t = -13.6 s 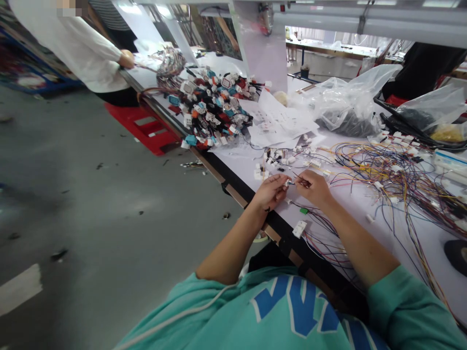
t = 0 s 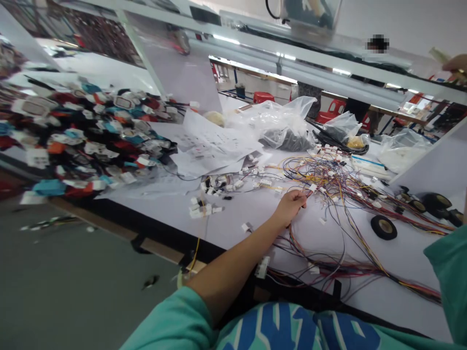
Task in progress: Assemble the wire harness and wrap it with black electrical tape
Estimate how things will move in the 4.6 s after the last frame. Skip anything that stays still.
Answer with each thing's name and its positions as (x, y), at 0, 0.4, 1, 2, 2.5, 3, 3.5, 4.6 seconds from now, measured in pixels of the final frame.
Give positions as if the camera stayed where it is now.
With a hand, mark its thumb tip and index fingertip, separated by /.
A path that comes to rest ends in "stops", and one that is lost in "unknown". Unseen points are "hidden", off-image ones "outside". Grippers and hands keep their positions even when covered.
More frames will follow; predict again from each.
smartphone in a yellowish case: hidden outside (360, 185) (357, 185) (354, 185) (352, 184) (352, 184) (426, 178)

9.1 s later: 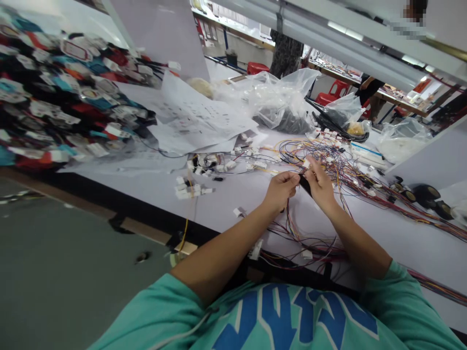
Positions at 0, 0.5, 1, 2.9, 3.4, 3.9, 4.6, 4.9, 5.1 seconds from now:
multicolored wire harness with white connectors: (293, 231) (292, 230) (293, 232) (296, 226) (298, 226) (301, 225) (299, 225) (303, 229) (305, 229)
black electrical tape roll: (306, 184) (305, 176) (292, 167) (305, 183) (302, 169) (316, 192) (308, 189) (315, 191) (311, 194)
left hand: (304, 175)/(297, 181) (306, 177)/(298, 174) (306, 184)/(297, 186) (307, 186)/(298, 182) (303, 177)/(293, 171) (312, 200)/(305, 180) (305, 181)/(298, 182) (306, 201)/(308, 175) (315, 213)/(313, 175)
right hand: (306, 173)/(302, 160) (299, 181)/(296, 182) (299, 182)/(293, 179) (306, 175)/(313, 182) (305, 175)/(307, 180) (310, 171)/(311, 178) (299, 190)/(297, 180) (306, 170)/(313, 177) (308, 171)/(314, 177)

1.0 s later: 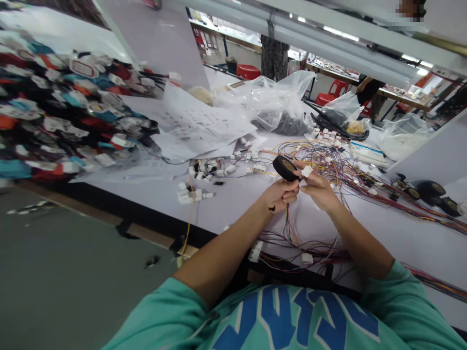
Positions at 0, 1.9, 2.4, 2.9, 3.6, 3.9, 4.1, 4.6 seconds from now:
multicolored wire harness with white connectors: (293, 233) (296, 227) (298, 226) (301, 226) (299, 226) (303, 230) stops
black electrical tape roll: (287, 168) (301, 183) (296, 169) (311, 192) (304, 189) (310, 190) (307, 193) (297, 177)
left hand: (305, 185)/(296, 187) (305, 187)/(296, 183) (301, 178)/(291, 173) (310, 201)/(302, 181) (303, 182)/(296, 182) (305, 201)/(306, 176) (314, 214)/(311, 175) (286, 159)/(300, 179)
right hand: (297, 183)/(291, 180) (304, 176)/(312, 182) (303, 175)/(306, 180) (307, 172)/(310, 178) (298, 191)/(296, 181) (304, 170)/(311, 178) (306, 171)/(312, 177) (313, 173)/(323, 182)

